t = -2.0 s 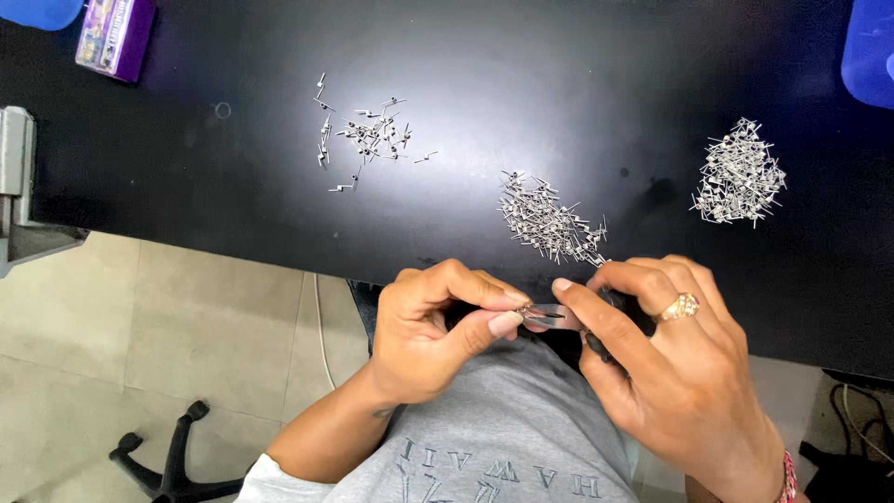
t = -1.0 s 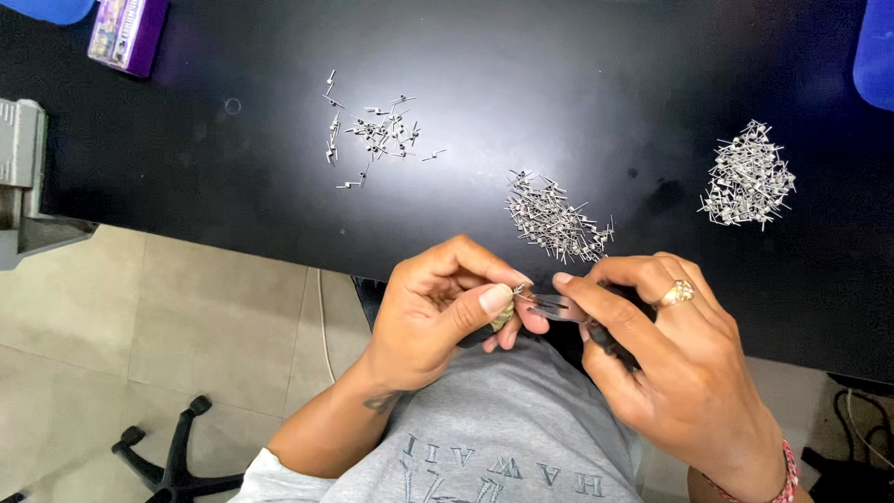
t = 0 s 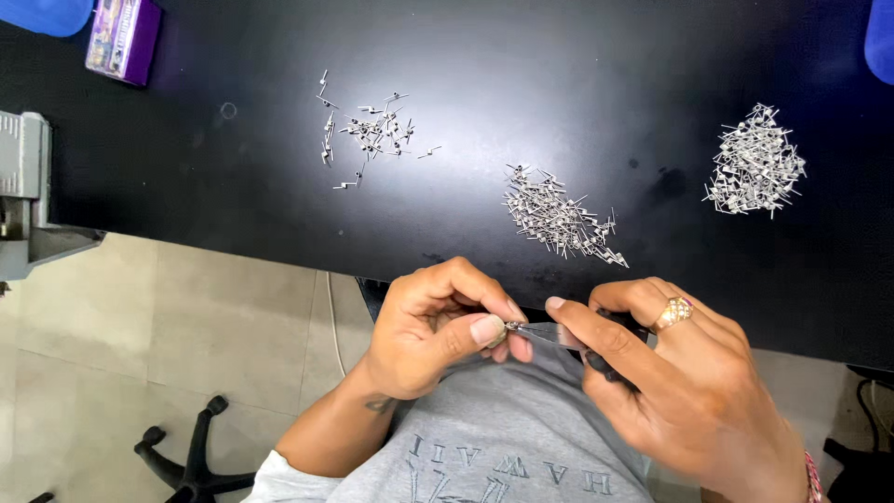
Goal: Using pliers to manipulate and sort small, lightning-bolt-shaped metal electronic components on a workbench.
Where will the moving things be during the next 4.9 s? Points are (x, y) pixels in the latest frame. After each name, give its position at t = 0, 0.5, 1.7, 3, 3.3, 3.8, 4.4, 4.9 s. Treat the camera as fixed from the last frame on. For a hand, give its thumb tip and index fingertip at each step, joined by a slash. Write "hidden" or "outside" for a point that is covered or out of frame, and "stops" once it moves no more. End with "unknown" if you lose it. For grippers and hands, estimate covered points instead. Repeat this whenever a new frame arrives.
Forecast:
black-handled pliers: (578, 345) (578, 346) (647, 272) (728, 294) (684, 296) (628, 307) (604, 308) (608, 316)
black-handled pin tool with taped tip: (489, 337) (441, 333) (322, 212) (542, 300) (550, 308) (525, 298) (492, 280) (507, 300)
small zigzag metal spring: (511, 326) (480, 342) hidden hidden hidden hidden hidden hidden
small zigzag metal spring: hidden hidden hidden hidden (603, 301) (548, 264) (550, 277) (546, 290)
left hand: (499, 322)/(506, 318) (481, 345)/(474, 324) (302, 164)/(318, 174) (579, 300)/(586, 280) (585, 312)/(586, 274) (534, 274)/(546, 264) (536, 267)/(535, 276) (541, 307)/(524, 297)
right hand: (599, 336)/(556, 309) (601, 336)/(563, 307) (660, 271)/(640, 259) (647, 290)/(690, 276) (613, 309)/(646, 290) (620, 303)/(605, 279) (607, 306)/(582, 281) (610, 311)/(586, 290)

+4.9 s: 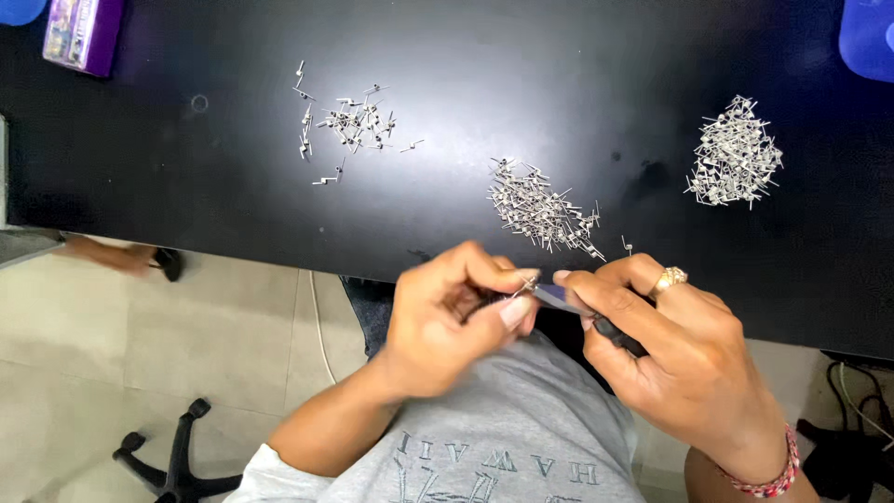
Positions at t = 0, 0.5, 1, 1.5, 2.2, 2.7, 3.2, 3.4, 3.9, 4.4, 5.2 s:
black-handled pliers: (590, 312) (598, 311) (579, 317) (581, 365) (613, 342) (691, 285) (683, 277) (671, 295) (653, 289) (593, 303) (590, 313)
black-handled pin tool with taped tip: (489, 298) (493, 319) (460, 305) (440, 355) (375, 370) (281, 211) (457, 275) (515, 318) (512, 307) (496, 321) (475, 294)
small zigzag metal spring: (528, 286) (527, 285) (526, 301) (478, 375) (434, 381) hidden hidden hidden hidden hidden hidden
small zigzag metal spring: (627, 246) (627, 246) (627, 246) (627, 246) (627, 246) (627, 246) (592, 290) (577, 308) (566, 294) (538, 272) (528, 266)
left hand: (524, 304)/(506, 294) (518, 294)/(522, 260) (514, 308)/(512, 298) (474, 366)/(476, 349) (429, 368)/(421, 354) (323, 176)/(300, 163) (493, 271)/(501, 250) (555, 313)/(556, 300) (550, 302)/(553, 281) (517, 280)/(535, 274) (524, 286)/(520, 252)
right hand: (591, 306)/(568, 286) (600, 312)/(577, 285) (590, 311)/(561, 283) (582, 354)/(554, 329) (612, 327)/(595, 300) (668, 275)/(673, 264) (622, 273)/(647, 263) (599, 309)/(635, 290) (594, 306)/(613, 279) (587, 306)/(573, 277) (586, 321)/(571, 284)

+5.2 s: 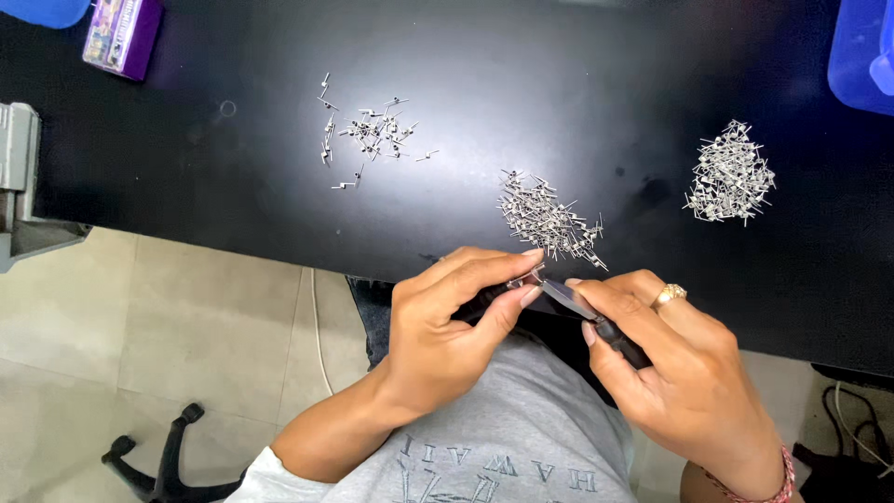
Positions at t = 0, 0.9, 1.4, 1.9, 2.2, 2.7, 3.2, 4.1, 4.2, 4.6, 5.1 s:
black-handled pliers: (594, 319) (597, 326) (595, 328) (590, 342) (601, 327) (648, 286) (633, 262) (633, 324) (615, 322) (600, 313) (597, 312)
black-handled pin tool with taped tip: (486, 296) (483, 332) (488, 320) (504, 341) (505, 326) (351, 237) (467, 277) (517, 315) (515, 312) (515, 320) (490, 297)
small zigzag metal spring: (535, 274) (542, 300) (538, 308) (529, 325) (519, 309) (427, 149) stops
left hand: (533, 290)/(531, 257) (525, 312)/(530, 297) (539, 319)/(529, 297) (523, 319)/(533, 311) (508, 310)/(521, 305) (378, 212)/(364, 142) (504, 281)/(511, 255) (535, 292)/(544, 283) (528, 288)/(536, 278) (532, 292)/(536, 283) (536, 286)/(536, 259)
right hand: (589, 326)/(576, 291) (592, 327)/(569, 302) (593, 320)/(568, 301) (591, 327)/(564, 313) (605, 322)/(585, 301) (650, 282)/(634, 270) (632, 265)/(624, 252) (608, 321)/(606, 300) (610, 316)/(593, 293) (592, 307)/(580, 284) (597, 317)/(584, 289)

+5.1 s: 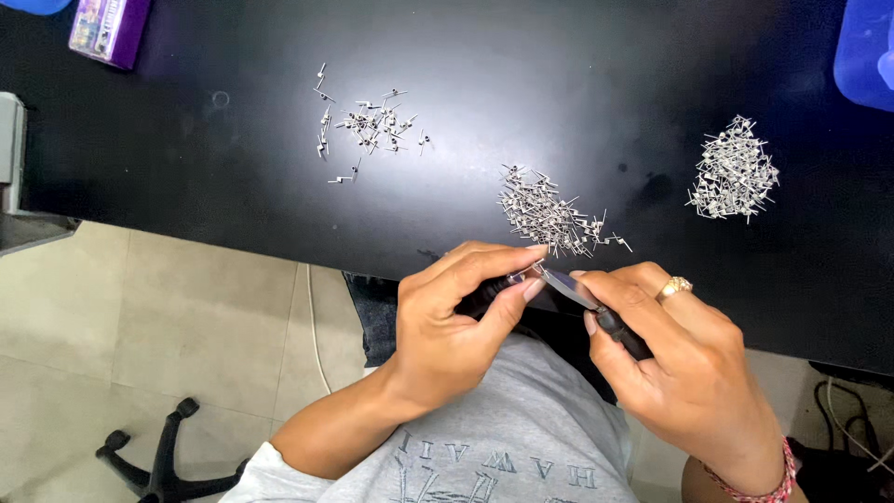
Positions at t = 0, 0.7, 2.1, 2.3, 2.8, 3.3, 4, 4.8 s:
black-handled pliers: (596, 307) (593, 317) (645, 265) (624, 256) (672, 310) (653, 316) (594, 303) (583, 312)
black-handled pin tool with taped tip: (489, 292) (485, 301) (342, 232) (383, 233) (523, 313) (520, 307) (507, 313) (471, 285)
small zigzag metal spring: (538, 267) (532, 285) hidden hidden hidden hidden hidden hidden
small zigzag metal spring: hidden hidden hidden hidden (592, 309) (579, 305) (537, 272) (528, 274)
left hand: (535, 281)/(536, 254) (542, 309)/(524, 278) (371, 207)/(353, 136) (407, 226)/(405, 203) (576, 314)/(579, 306) (564, 307)/(568, 294) (522, 277)/(530, 274) (523, 276)/(517, 267)
right hand: (597, 313)/(584, 285) (596, 313)/(578, 294) (646, 254)/(634, 247) (643, 253)/(615, 244) (609, 309)/(638, 300) (605, 313)/(616, 296) (585, 298)/(574, 272) (584, 310)/(566, 280)

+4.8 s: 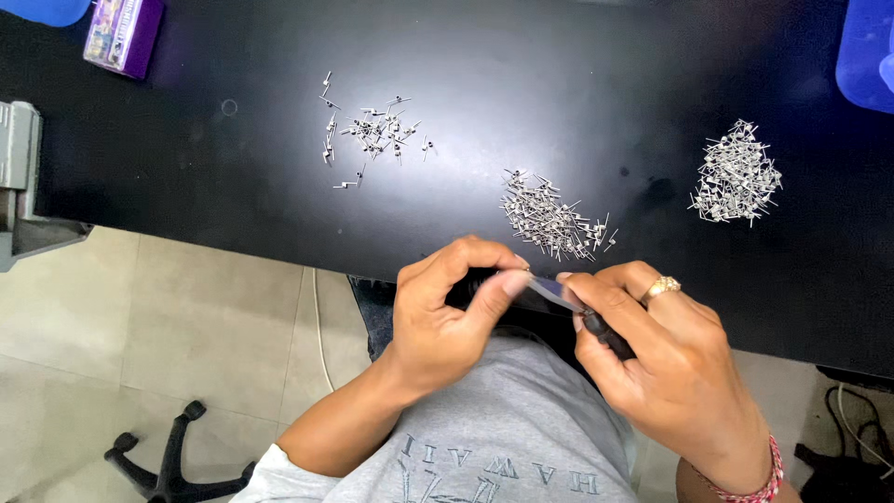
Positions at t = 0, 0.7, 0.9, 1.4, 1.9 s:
black-handled pliers: (583, 313) (587, 334) (590, 330) (599, 323) (579, 323)
black-handled pin tool with taped tip: (471, 286) (487, 349) (490, 311) (492, 321) (469, 309)
small zigzag metal spring: (528, 275) (526, 302) (526, 297) (519, 290) (524, 309)
left hand: (523, 278)/(516, 269) (524, 315)/(504, 314) (528, 318)/(523, 298) (516, 301)/(518, 266) (516, 314)/(511, 305)
right hand: (584, 311)/(565, 282) (590, 324)/(559, 305) (593, 325)/(569, 302) (601, 322)/(580, 294) (589, 322)/(563, 290)

